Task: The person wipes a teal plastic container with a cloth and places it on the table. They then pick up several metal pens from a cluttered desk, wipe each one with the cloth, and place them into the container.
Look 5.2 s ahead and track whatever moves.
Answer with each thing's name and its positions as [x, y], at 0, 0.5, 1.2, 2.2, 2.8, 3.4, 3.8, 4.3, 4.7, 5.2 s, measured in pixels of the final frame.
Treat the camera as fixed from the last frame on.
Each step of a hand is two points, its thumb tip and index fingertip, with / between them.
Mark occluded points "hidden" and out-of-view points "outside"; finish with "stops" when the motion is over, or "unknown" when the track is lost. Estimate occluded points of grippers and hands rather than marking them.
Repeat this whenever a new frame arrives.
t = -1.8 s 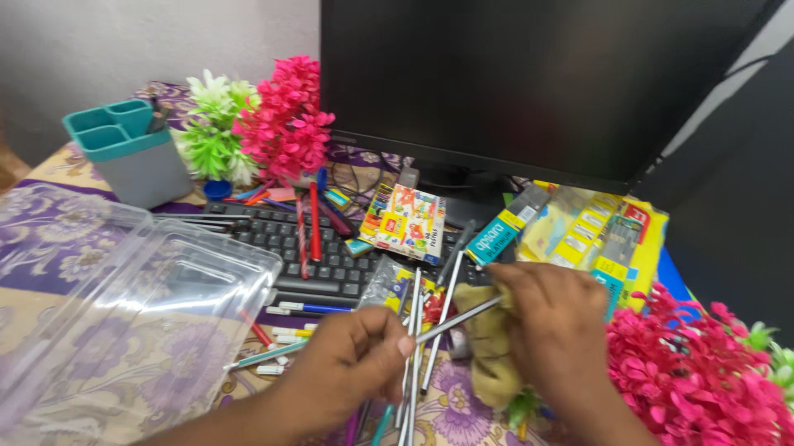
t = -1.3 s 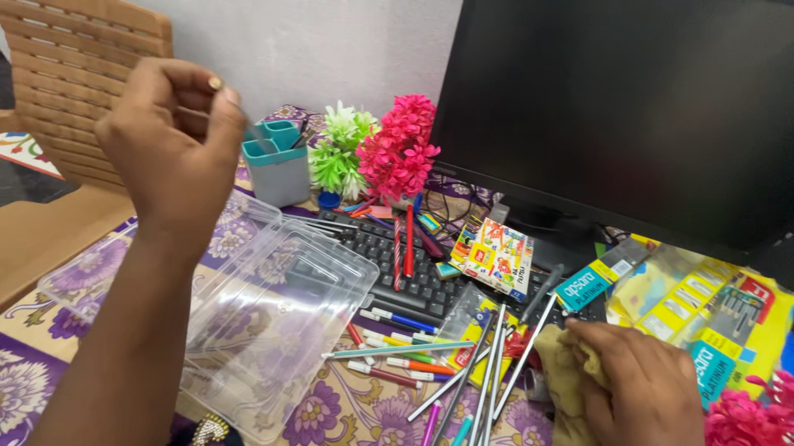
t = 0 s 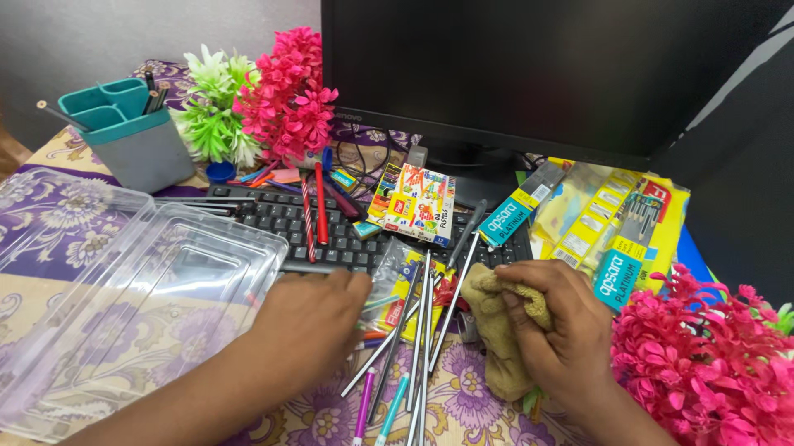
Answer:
yellow-green cloth: [502, 332] [496, 331] [500, 343] [448, 320] [443, 325] [454, 338] [443, 323] [471, 335] [502, 343] [474, 333]
teal and white striped pencil: [376, 305] [414, 317] [446, 322] [413, 354] [422, 336] [430, 319] [429, 342] [373, 243] [361, 271] [394, 309]
left hand: [351, 332]/[349, 303] [396, 342]/[385, 323] [415, 343]/[387, 354] [424, 353]/[409, 337] [422, 355]/[403, 370] [398, 319]/[384, 338] [408, 346]/[385, 350] [287, 216]/[302, 212] [270, 215]/[309, 231] [398, 327]/[413, 285]
right hand: [505, 293]/[506, 272] [507, 330]/[514, 303] [518, 303]/[501, 272] [447, 354]/[431, 317] [443, 371]/[434, 334] [459, 337]/[463, 302] [448, 349]/[456, 320] [500, 287]/[501, 270] [562, 270]/[547, 248] [510, 315]/[495, 259]

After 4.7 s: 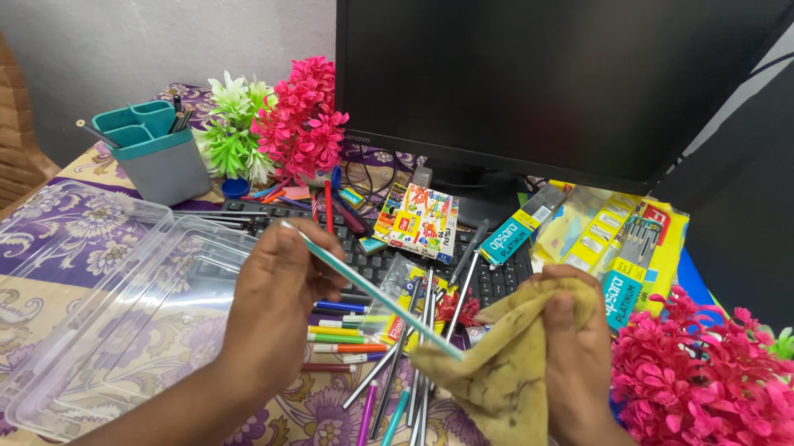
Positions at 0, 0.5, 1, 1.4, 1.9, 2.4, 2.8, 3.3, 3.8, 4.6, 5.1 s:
yellow-green cloth: [506, 365] [478, 353] [478, 379] [483, 359] [477, 353] [476, 358] [477, 372] [495, 348] [451, 365] [461, 376] [504, 380]
teal and white striped pencil: [372, 291] [401, 330] [442, 363] [167, 65] [74, 116] [100, 129] [119, 139] stops
black and grey striped pencil: [396, 359] [396, 359] [396, 359] [396, 359] [396, 359] [396, 359] [396, 359] [396, 359] [410, 335] [457, 324] [495, 314]
left hand: [292, 236]/[326, 252] [406, 346]/[421, 306] [409, 393]/[430, 343] [113, 143]/[108, 110] [7, 123]/[8, 118] [35, 117]/[50, 97] [272, 243]/[258, 226] [397, 393]/[372, 353] [379, 359]/[369, 344] [446, 389]/[462, 384] [476, 317]/[461, 306]
right hand: [563, 295]/[549, 273] [513, 337]/[499, 282] [498, 324]/[494, 306] [501, 307]/[495, 292] [489, 322]/[484, 304] [488, 324]/[484, 304] [485, 325]/[482, 306] [525, 300]/[536, 281] [455, 352]/[477, 294] [467, 391]/[450, 344] [506, 349]/[517, 300]

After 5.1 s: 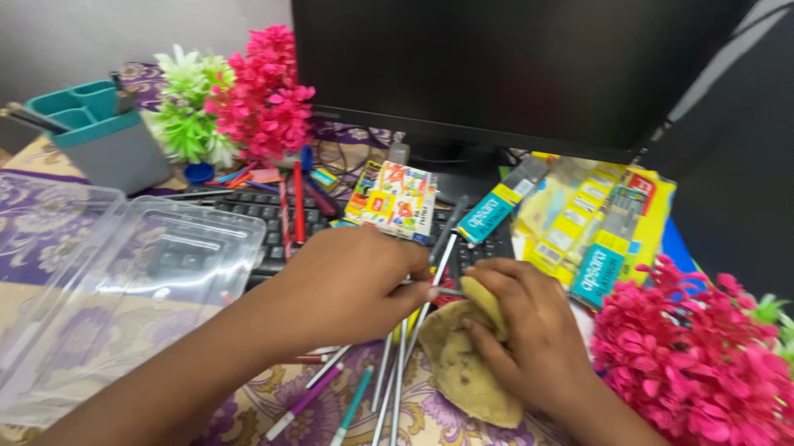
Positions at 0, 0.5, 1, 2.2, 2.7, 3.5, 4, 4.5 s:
yellow-green cloth: [464, 357] [461, 367] [448, 356] [436, 360] [447, 348] [466, 366] [496, 358] [503, 349]
black and grey striped pencil: [440, 291] [424, 294] [413, 353] hidden hidden [423, 324] [422, 296] [447, 341]
left hand: [431, 294]/[417, 283] [429, 311]/[401, 302] [435, 361]/[418, 357] [453, 383]/[446, 307] [420, 345]/[408, 391] [408, 325]/[418, 338] [340, 276]/[354, 329] [431, 359]/[422, 381]
right hand: [467, 324]/[475, 273] [466, 320]/[466, 285] [446, 369]/[433, 323] [437, 374]/[430, 331] [439, 363]/[433, 324] [466, 345]/[459, 300] [513, 323]/[524, 279] [574, 281]/[545, 255]

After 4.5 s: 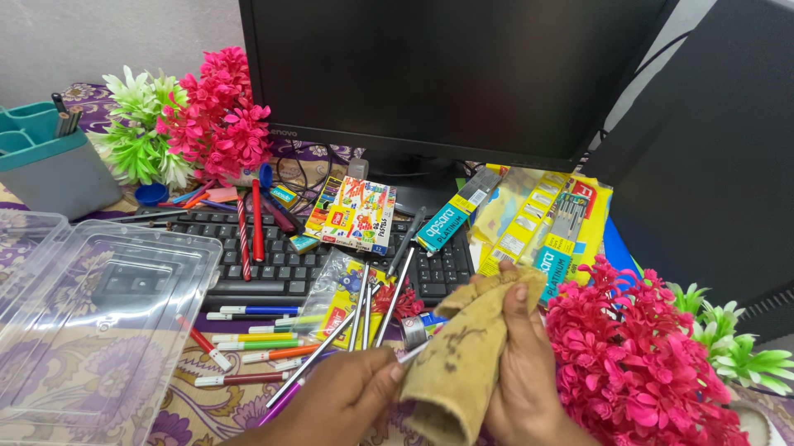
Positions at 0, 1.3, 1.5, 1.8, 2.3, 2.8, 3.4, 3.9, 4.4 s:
yellow-green cloth: [465, 357] [414, 381] [435, 382] [419, 376] [414, 367] [381, 426] [421, 372] stops
black and grey striped pencil: [413, 353] [464, 312] [472, 293] [351, 310] [303, 310] [237, 289] [275, 288] [292, 295] [168, 160]
left hand: [397, 372]/[390, 394] [407, 399]/[417, 389] [385, 364]/[392, 315] [349, 314]/[365, 304] [310, 274]/[330, 275] [245, 235]/[269, 242] [280, 252]/[302, 258] [299, 261]/[318, 269] [167, 191]/[182, 160]
right hand: [525, 288]/[501, 265] [421, 368]/[413, 341] [428, 348]/[422, 324] [407, 368]/[400, 330] [402, 361]/[404, 319] [384, 445]/[395, 408] [440, 374]/[423, 342] [457, 372]/[440, 328] [309, 254]/[308, 207]

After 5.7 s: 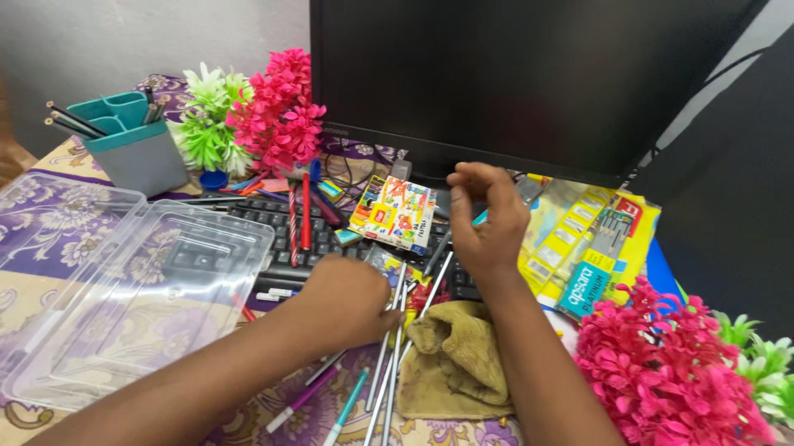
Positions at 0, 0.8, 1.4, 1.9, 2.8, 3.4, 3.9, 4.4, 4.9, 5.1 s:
yellow-green cloth: [454, 362] [454, 362] [454, 362] [513, 295] [471, 336] [460, 355] [504, 323] [525, 332] [507, 351] [491, 352]
silver and black striped pencil: [387, 334] [460, 277] [415, 275] [446, 293] [437, 321] [435, 348] [444, 306] [448, 282] [468, 318] [477, 319]
left hand: [398, 322]/[361, 307] [440, 283]/[442, 297] [416, 284]/[433, 288] [429, 321]/[451, 308] [429, 334]/[441, 317] [426, 350]/[435, 330] [405, 309]/[417, 298] [412, 305]/[420, 288] [441, 343]/[445, 339] [450, 368]/[449, 361]
right hand: [453, 187]/[459, 169] [487, 178]/[490, 170] [471, 307]/[474, 285] [524, 292]/[561, 256] [477, 348]/[475, 312] [463, 359]/[456, 325] [489, 317]/[505, 293] [528, 307]/[553, 277] [518, 308]/[490, 278] [482, 326]/[475, 290]

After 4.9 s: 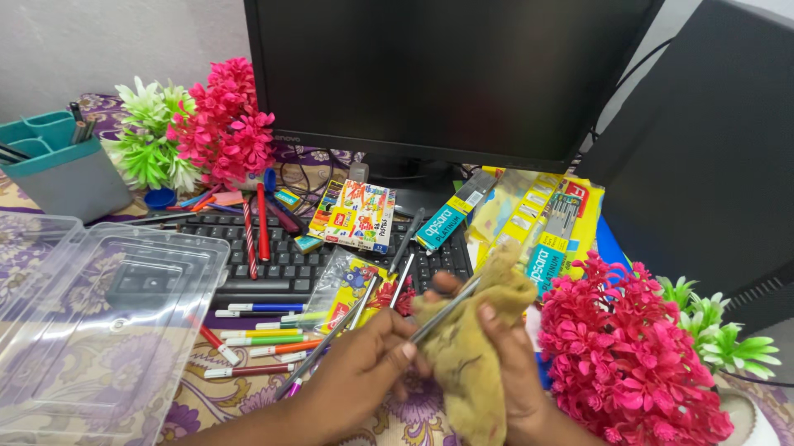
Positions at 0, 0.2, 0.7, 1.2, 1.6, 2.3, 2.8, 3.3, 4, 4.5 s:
yellow-green cloth: [476, 349] [462, 353] [495, 348] [475, 336] [481, 330] [437, 339] [431, 343] [447, 346] [408, 355] [383, 378]
silver and black striped pencil: [434, 322] [443, 323] [467, 336] [475, 313] [474, 318] [436, 319] [460, 289] [447, 318] [452, 270] [356, 289]
left hand: [413, 349]/[417, 345] [424, 374]/[423, 366] [424, 389]/[432, 367] [424, 388]/[411, 377] [420, 379]/[417, 386] [413, 367]/[405, 371] [410, 362]/[414, 367] [420, 370]/[403, 378] [392, 330]/[381, 330] [368, 298]/[376, 294]
right hand: [484, 306]/[456, 279] [451, 328]/[443, 292] [527, 293]/[500, 294] [467, 345]/[445, 330] [552, 282]/[473, 268] [477, 275]/[440, 296] [439, 308]/[406, 304] [505, 263]/[460, 283] [420, 319]/[390, 315] [376, 358]/[359, 362]

